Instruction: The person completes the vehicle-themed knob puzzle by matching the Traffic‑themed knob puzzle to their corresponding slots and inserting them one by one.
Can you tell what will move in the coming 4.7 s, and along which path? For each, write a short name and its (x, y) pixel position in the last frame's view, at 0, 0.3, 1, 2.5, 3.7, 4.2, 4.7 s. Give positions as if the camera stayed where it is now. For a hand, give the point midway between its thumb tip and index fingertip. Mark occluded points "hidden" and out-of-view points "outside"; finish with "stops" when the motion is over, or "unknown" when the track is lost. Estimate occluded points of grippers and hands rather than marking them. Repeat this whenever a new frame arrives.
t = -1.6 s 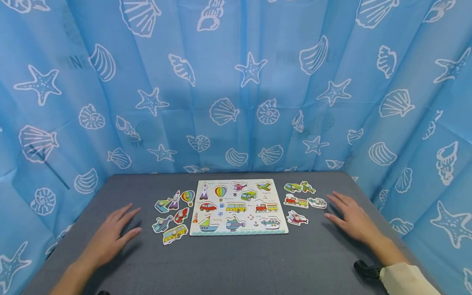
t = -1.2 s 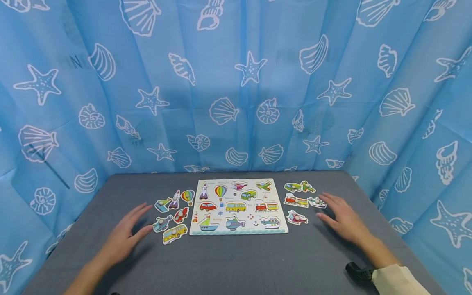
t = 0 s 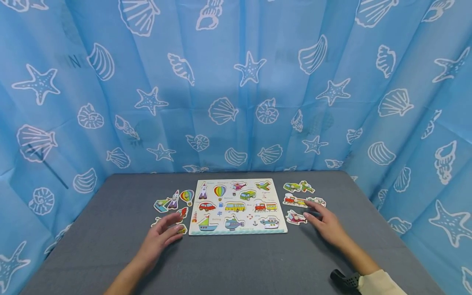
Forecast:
pink helicopter puzzle piece: (296, 218) (296, 218) (295, 217) (290, 212) (262, 191) (252, 188) (244, 187)
left hand: (184, 220) (192, 222) (200, 223) (204, 223) stops
right hand: (309, 208) (306, 210) (299, 216) (296, 213) (264, 190) (256, 187) (249, 186)

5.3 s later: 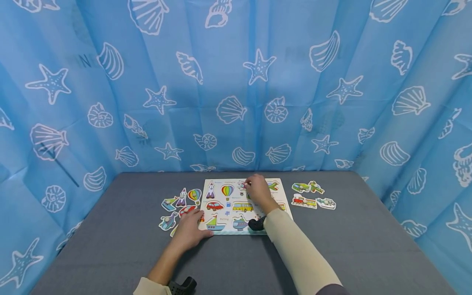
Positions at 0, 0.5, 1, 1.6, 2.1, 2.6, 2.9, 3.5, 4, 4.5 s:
red train puzzle piece: (304, 202) (304, 202) (304, 202) (304, 202) (304, 202) (304, 202) (304, 202) (303, 201) (302, 201) (293, 203)
right hand: (251, 185) (249, 185) (249, 186) (259, 188) (274, 193) (291, 200) (299, 201) (307, 202) (306, 203) (297, 203)

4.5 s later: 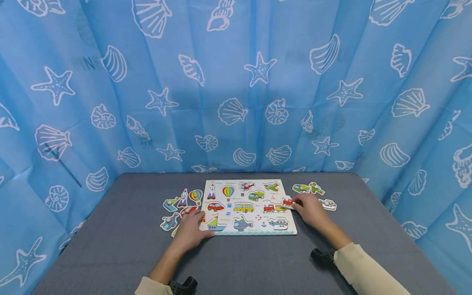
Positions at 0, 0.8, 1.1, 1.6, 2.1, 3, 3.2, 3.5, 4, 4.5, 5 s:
red train puzzle piece: (293, 203) (276, 208) stops
green truck puzzle piece: (301, 188) (301, 188) (301, 188) (301, 188) (301, 188) (301, 188) (301, 188) (301, 188) (299, 188) (298, 188) (289, 186)
right hand: (297, 204) (281, 207) (278, 208) (276, 208) (276, 206) (291, 189) (295, 187) (300, 186) (306, 187) (306, 186) (296, 184)

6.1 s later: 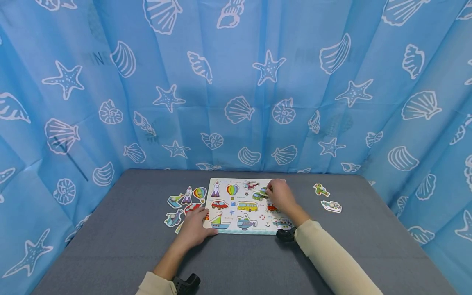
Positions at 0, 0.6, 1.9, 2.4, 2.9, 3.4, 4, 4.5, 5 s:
green airplane puzzle piece: (322, 190) (322, 190) (322, 190) (322, 190) (322, 190) (321, 189) (321, 189) (316, 186) (307, 184)
right hand: (272, 191) (264, 195) (280, 186) (302, 184) (323, 186) (327, 190) (326, 189) (322, 187) (312, 183)

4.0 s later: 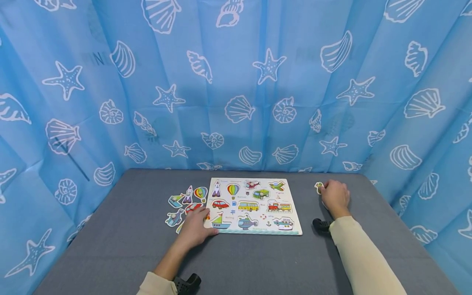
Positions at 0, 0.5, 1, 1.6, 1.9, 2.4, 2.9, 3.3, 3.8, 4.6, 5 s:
green airplane puzzle piece: (322, 188) (317, 186) (307, 183) (292, 182) (286, 183) (279, 186) stops
right hand: (328, 188) (323, 186) (313, 183) (297, 181) (292, 182) (285, 184) (282, 184) (281, 185) (280, 184) (286, 186) (298, 191)

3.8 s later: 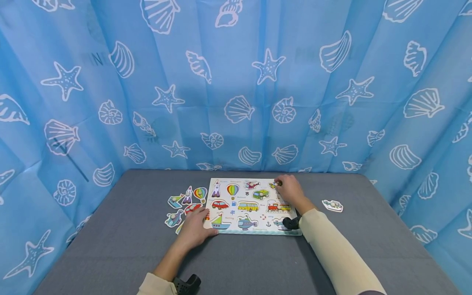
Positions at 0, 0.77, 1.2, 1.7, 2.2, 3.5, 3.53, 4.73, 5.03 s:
white ship puzzle piece: (333, 206) (333, 206) (333, 206) (331, 205) (330, 205) (326, 211) (325, 211) (300, 222) (292, 224)
right hand: (280, 184) (285, 186) (298, 191) (316, 198) (330, 206) (330, 211) (330, 211) (305, 221) (297, 222)

